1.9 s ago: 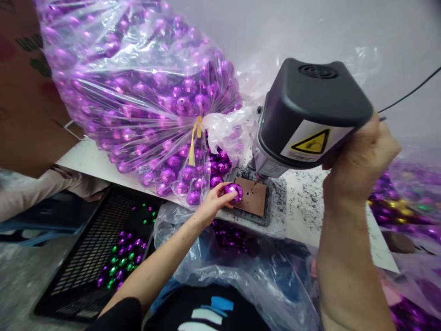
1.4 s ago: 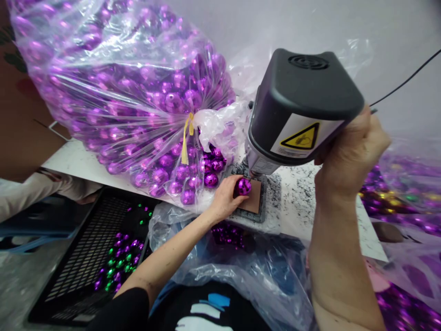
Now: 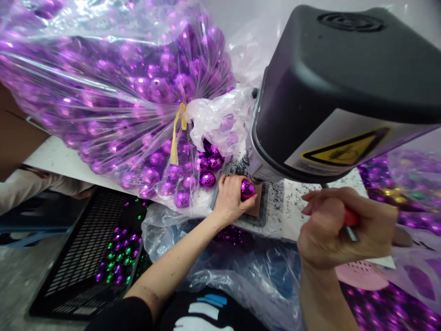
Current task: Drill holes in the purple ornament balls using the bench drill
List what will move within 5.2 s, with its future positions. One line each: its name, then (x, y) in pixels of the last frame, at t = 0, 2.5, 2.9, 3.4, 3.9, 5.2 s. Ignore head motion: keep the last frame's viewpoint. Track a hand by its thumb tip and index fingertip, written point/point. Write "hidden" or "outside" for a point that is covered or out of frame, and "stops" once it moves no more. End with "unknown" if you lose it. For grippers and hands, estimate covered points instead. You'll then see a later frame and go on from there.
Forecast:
shiny purple ornament ball: hidden (235, 184) (245, 190) stops
drill feed lever with red grip: (347, 217) (416, 116) (410, 115) (421, 116) (354, 207) (355, 212)
left hand: (252, 194)/(247, 183) (241, 190)/(237, 176) (245, 198)/(246, 179) (252, 193)/(245, 181) stops
right hand: (321, 196)/(310, 198) (415, 94)/(366, 132) (421, 95)/(362, 132) (428, 96)/(366, 134) (326, 192)/(326, 185) (325, 190)/(313, 181)

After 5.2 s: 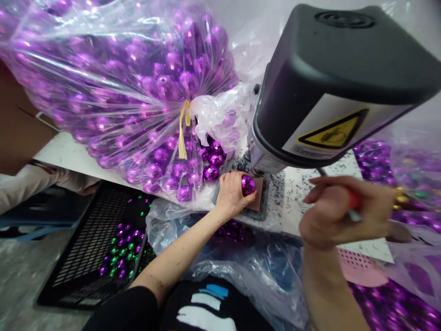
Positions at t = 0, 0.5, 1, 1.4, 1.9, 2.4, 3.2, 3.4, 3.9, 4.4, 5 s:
shiny purple ornament ball: (211, 173) (211, 173) (218, 171) (244, 183) (248, 184) (247, 185) (248, 185) (248, 185) (248, 185) (246, 186) (217, 250)
drill feed lever with red grip: (350, 200) (394, 122) (401, 136) (403, 137) (397, 137) (365, 179) (332, 205) (327, 207) (303, 199) (410, 111) (401, 108)
left hand: (252, 189)/(247, 178) (244, 235)/(237, 200) (224, 180)/(220, 162) (248, 190)/(245, 172) (251, 189)/(248, 175) (253, 188)/(246, 175) (253, 190)/(247, 176) (254, 190)/(247, 176) (254, 190)/(247, 176) (254, 194)/(245, 177) (227, 244)/(221, 239)
right hand: (323, 179)/(311, 173) (406, 113)/(358, 136) (405, 109)/(358, 138) (407, 108)/(360, 137) (395, 108)/(355, 138) (349, 160)/(335, 170) (311, 190)/(308, 186) (309, 189)/(301, 187) (293, 193)/(292, 190) (402, 66)/(362, 122) (387, 77)/(359, 130)

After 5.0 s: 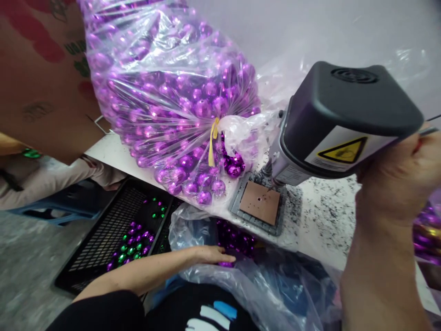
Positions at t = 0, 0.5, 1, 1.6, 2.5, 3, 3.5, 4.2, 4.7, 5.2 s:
shiny purple ornament ball: (234, 169) (238, 167) (240, 195) (258, 193) (263, 197) (264, 197) (264, 197) (262, 199) (235, 239) hidden
drill feed lever with red grip: (414, 138) (416, 142) (416, 142) (421, 138) (400, 192) (356, 218) (346, 220) (426, 146) (423, 140) (419, 135)
left hand: (238, 257)/(230, 252) (239, 175)/(244, 168) (245, 188)/(248, 184) (265, 200)/(260, 184) (270, 202)/(264, 191) (270, 202)/(264, 190) (269, 202)/(264, 190) (271, 205)/(263, 191) (242, 253)/(242, 236) (229, 187)/(232, 173)
right hand: (397, 113)/(378, 153) (402, 112)/(385, 151) (403, 115)/(376, 147) (416, 114)/(378, 142) (384, 172)/(362, 178) (337, 205)/(328, 194) (329, 209)/(326, 197) (430, 125)/(380, 152) unknown

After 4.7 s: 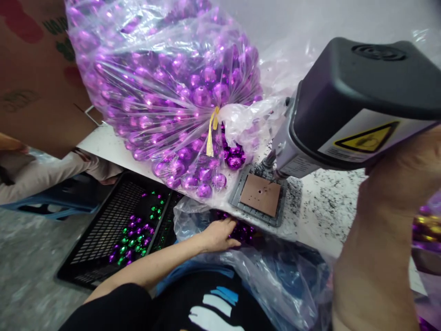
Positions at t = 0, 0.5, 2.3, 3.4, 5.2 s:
shiny purple ornament ball: hidden (228, 172) (266, 190) (264, 190) hidden
drill feed lever with red grip: outside outside hidden (361, 216) hidden
left hand: (242, 244)/(242, 227) (229, 180)/(232, 166) (273, 197)/(269, 183) (268, 195)/(266, 183) (241, 158)/(236, 156)

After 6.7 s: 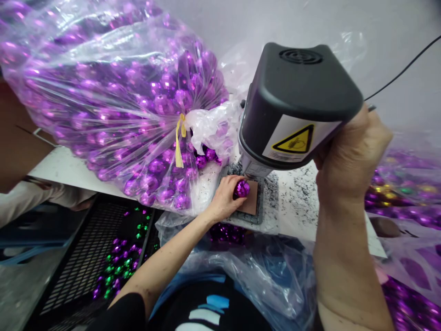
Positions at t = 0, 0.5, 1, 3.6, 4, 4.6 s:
shiny purple ornament ball: hidden hidden hidden hidden (216, 170) (213, 182)
drill feed lever with red grip: (362, 116) (356, 146) (322, 202) (350, 125) (352, 126) (354, 124)
left hand: (243, 197)/(245, 181) (250, 194)/(243, 183) (249, 194)/(242, 184) (202, 165)/(206, 161) (217, 176)/(218, 161) (215, 173)/(217, 171)
right hand: (352, 93)/(324, 127) (342, 126)/(325, 151) (300, 191)/(296, 184) (327, 103)/(324, 126) (330, 101)/(326, 127) (338, 95)/(327, 125)

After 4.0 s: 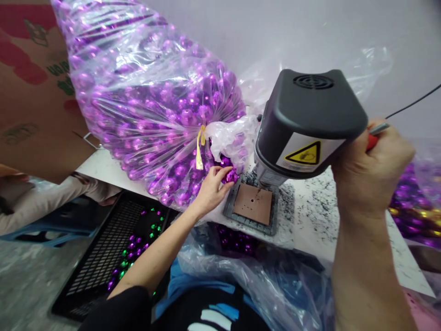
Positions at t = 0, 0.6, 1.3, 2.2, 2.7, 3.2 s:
shiny purple ornament ball: (231, 177) (227, 187) (250, 196) (256, 198) stops
drill feed lever with red grip: (371, 140) (371, 138) (371, 137) (353, 186) (343, 213) (328, 222)
left hand: (231, 182)/(233, 167) (230, 179)/(232, 177) (255, 203)/(251, 185) (262, 202)/(257, 192) stops

